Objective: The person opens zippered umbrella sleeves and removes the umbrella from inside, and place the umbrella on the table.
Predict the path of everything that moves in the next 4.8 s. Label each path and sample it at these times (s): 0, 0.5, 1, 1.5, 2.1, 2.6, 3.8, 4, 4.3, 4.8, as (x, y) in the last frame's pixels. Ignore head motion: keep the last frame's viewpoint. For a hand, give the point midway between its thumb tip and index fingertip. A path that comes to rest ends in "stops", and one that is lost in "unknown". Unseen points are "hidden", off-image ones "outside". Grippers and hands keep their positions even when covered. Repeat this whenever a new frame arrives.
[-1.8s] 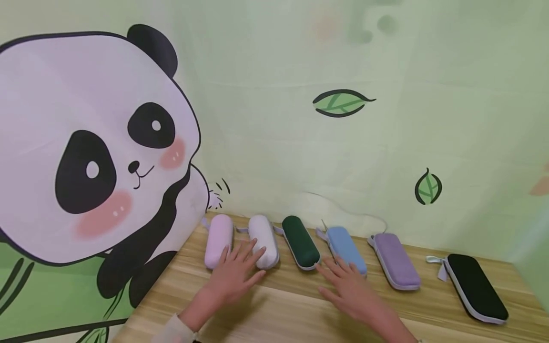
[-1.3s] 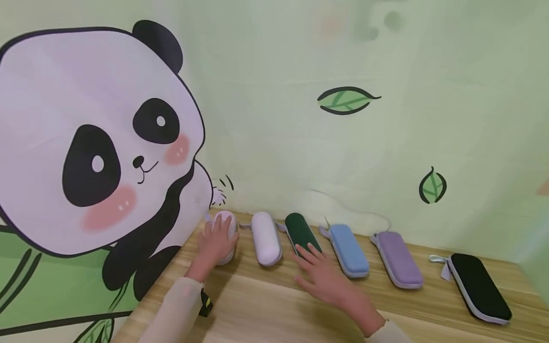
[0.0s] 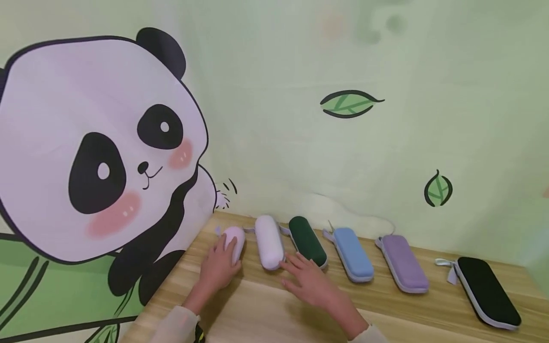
pink zippered umbrella case: (228, 251) (235, 276) (265, 308) (305, 311) (310, 309) (308, 308) (306, 300) (307, 299) (311, 300) (303, 303)
left hand: (238, 242) (243, 271) (265, 310) (301, 312) (304, 312) (303, 311) (308, 294) (309, 294) (313, 295) (297, 305)
right hand: (277, 263) (285, 269) (303, 280) (315, 286) (324, 289) (325, 280) (328, 288) (326, 292) stops

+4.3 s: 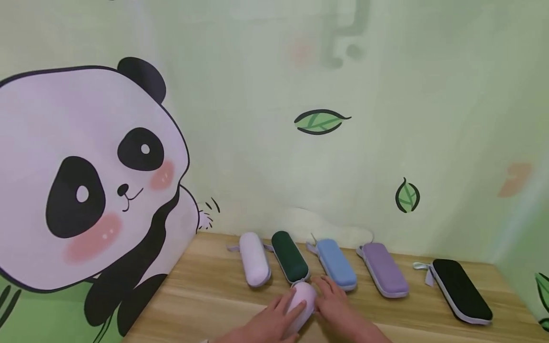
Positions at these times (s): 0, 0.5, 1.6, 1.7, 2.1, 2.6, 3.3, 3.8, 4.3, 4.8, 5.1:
pink zippered umbrella case: (295, 312) (287, 315) (288, 320) (287, 319) (291, 308) (297, 304) (298, 303) (295, 305) (298, 320) (295, 314) (294, 313)
left hand: (298, 307) (282, 318) (291, 326) (288, 317) (286, 298) (290, 299) (287, 297) (288, 299) (285, 304) (311, 335) (305, 339)
right hand: (311, 302) (312, 304) (308, 317) (313, 317) (321, 306) (321, 305) (291, 315) (300, 301) (314, 288) stops

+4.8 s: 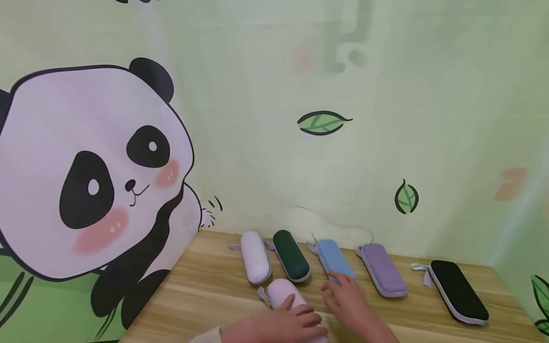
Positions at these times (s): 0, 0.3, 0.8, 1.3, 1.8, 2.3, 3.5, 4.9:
pink zippered umbrella case: (295, 311) (294, 310) (291, 308) (276, 313) (272, 317) (273, 316) (276, 313) (280, 316)
beige folded umbrella: hidden hidden hidden (287, 318) (287, 318) (289, 316) (325, 297) (331, 321)
left hand: (310, 331) (304, 334) (296, 323) (262, 321) (263, 326) (266, 328) (268, 328) (333, 312)
right hand: (315, 285) (317, 284) (308, 275) (295, 279) (276, 290) (279, 296) (310, 271) (338, 276)

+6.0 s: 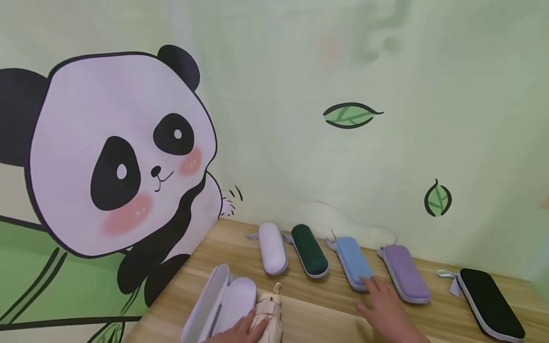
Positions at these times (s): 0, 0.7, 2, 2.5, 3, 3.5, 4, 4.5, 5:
white zippered umbrella case: (273, 248) (273, 248) (273, 248) (273, 248) (274, 249) (273, 259) (277, 283) (292, 313) (309, 325)
beige folded umbrella: hidden (238, 256) (242, 245) stops
right hand: (347, 279) (338, 279) (340, 285) (345, 282) (345, 277) (345, 281) (332, 284) (321, 292) (318, 304)

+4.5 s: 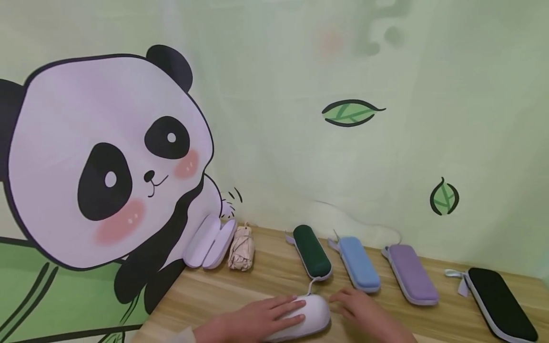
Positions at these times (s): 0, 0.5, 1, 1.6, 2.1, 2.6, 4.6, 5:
white zippered umbrella case: (293, 319) (311, 331) (314, 329) (315, 321) (316, 316) (300, 311) (302, 297) (304, 294)
left hand: (289, 320) (301, 331) (302, 323) (300, 321) (309, 312) (314, 317) (283, 282) (283, 282)
right hand: (324, 296) (321, 308) (329, 308) (336, 309) (326, 316) (313, 303) unknown

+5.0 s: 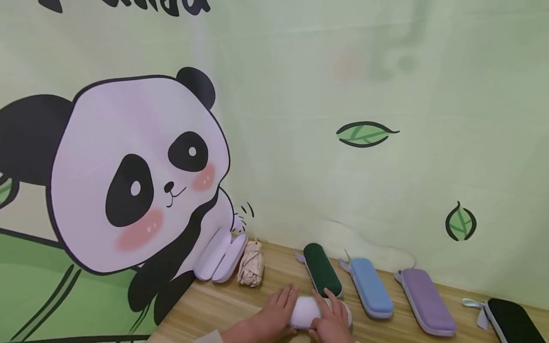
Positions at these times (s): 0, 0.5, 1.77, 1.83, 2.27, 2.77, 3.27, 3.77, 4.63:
white zippered umbrella case: (314, 313) (314, 314) (309, 322) (309, 323) (305, 329) (293, 321) (300, 316) (286, 322) (282, 321)
right hand: (306, 321) (297, 323) (306, 297) (311, 295) (335, 302) (337, 299) (332, 300) (325, 302) (300, 305)

